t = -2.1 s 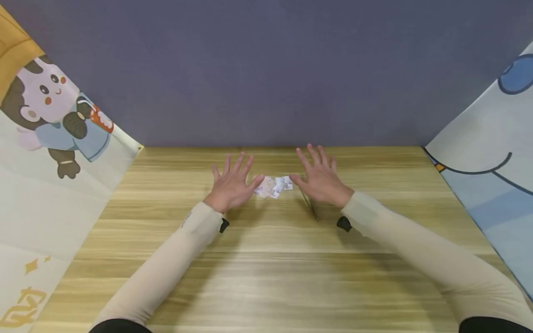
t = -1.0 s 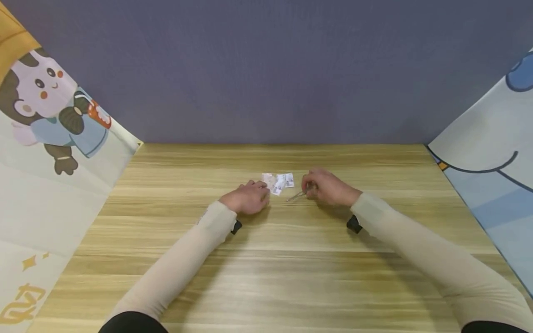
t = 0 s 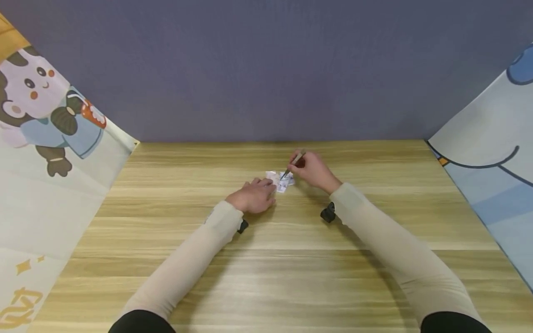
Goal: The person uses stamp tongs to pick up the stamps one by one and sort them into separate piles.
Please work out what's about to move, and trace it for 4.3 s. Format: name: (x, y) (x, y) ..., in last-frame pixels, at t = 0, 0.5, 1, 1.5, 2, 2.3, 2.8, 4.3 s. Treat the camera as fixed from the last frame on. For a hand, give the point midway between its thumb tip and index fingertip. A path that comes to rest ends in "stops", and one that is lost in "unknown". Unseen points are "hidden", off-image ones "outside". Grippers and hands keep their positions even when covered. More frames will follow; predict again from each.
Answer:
metal stamp tongs: (292, 165) (291, 164) (292, 159) (290, 160) (292, 156) (289, 159) (290, 156) (337, 142)
pale pink stamp: hidden hidden hidden hidden hidden hidden (272, 172) (317, 166)
right hand: (292, 167) (291, 165) (290, 162) (289, 162) (291, 159) (288, 160) (290, 158) (335, 145)

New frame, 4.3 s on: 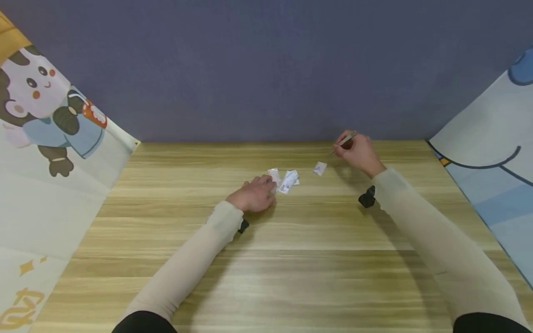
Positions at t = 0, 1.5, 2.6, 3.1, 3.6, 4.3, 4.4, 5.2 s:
metal stamp tongs: (341, 144) (308, 170) (336, 154) (288, 156) (257, 159) (252, 161) (257, 159) (302, 163)
white and purple stamp: hidden (292, 175) (307, 167) (264, 172) (237, 175) stops
left hand: (279, 190) (286, 193) (286, 191) (258, 183) unknown
right hand: (338, 147) (306, 170) (330, 152) (284, 156) (252, 158) (251, 161) (255, 160) (300, 164)

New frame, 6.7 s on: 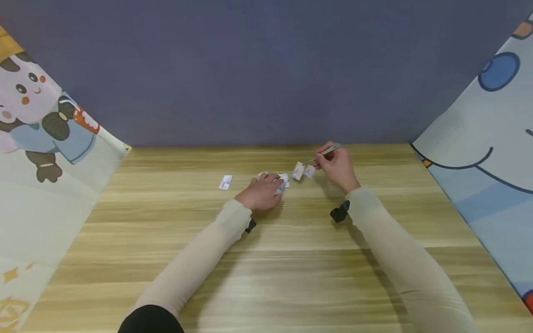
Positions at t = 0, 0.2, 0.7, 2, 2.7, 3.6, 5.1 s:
metal stamp tongs: (323, 154) (330, 156) (330, 161) (308, 159) (283, 172) (284, 167) (331, 161)
pale pink stamp: (298, 171) (307, 172) (311, 171) (310, 169) (310, 169) hidden hidden
pale pink stamp: hidden hidden hidden hidden (264, 182) (264, 180) (310, 173)
left hand: (286, 187) (296, 186) (310, 188) (270, 189) (264, 194) (263, 199) (305, 192)
right hand: (319, 155) (326, 157) (328, 162) (305, 161) (281, 173) (283, 168) (329, 160)

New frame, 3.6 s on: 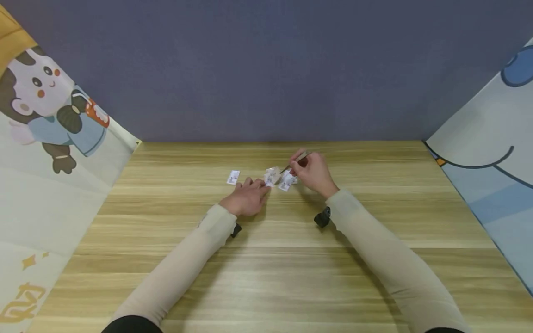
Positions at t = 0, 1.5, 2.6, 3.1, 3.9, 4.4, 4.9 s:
metal stamp tongs: (294, 163) (341, 156) (304, 165) (305, 165) (308, 158) (285, 154) (251, 159)
pale pink stamp: (274, 175) (320, 169) hidden hidden (316, 170) stops
white and purple stamp: hidden hidden (288, 176) (288, 176) (289, 174) (266, 172) (236, 179)
left hand: (271, 194) (314, 187) (288, 194) unknown
right hand: (293, 163) (340, 156) (304, 165) (303, 165) (306, 159) (282, 155) (249, 161)

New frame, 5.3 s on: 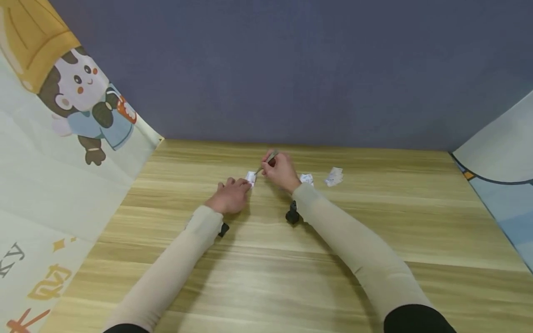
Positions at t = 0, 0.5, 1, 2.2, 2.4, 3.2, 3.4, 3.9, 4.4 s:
metal stamp tongs: (266, 162) (306, 157) (322, 169) (286, 157) (274, 158) (281, 156) (295, 158) (301, 163) (314, 153)
white and purple stamp: hidden (304, 184) (304, 184) (266, 177) (255, 177) stops
pale pink stamp: hidden hidden hidden (286, 183) (286, 183) (286, 183) (286, 183) (286, 183) (295, 174)
left hand: (251, 190) (268, 186) (297, 193) unknown
right hand: (264, 163) (303, 160) (323, 169) (283, 159) (271, 159) (279, 158) (292, 160) (299, 164) (311, 154)

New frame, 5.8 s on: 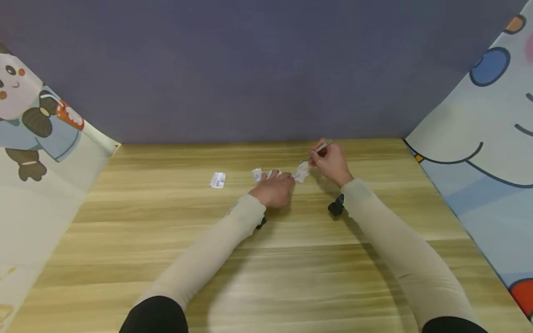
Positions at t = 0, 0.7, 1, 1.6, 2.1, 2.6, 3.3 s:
metal stamp tongs: (317, 151) (292, 161) (291, 162) (292, 153) (258, 151) (239, 149) (271, 130)
white and purple stamp: hidden (274, 177) (274, 177) (270, 170) (238, 171) (223, 168) (224, 158)
left hand: (293, 187) (269, 193) (270, 194) (264, 191) (227, 181) (224, 180) (244, 168)
right hand: (313, 152) (291, 163) (290, 164) (289, 155) (256, 153) (236, 152) (268, 131)

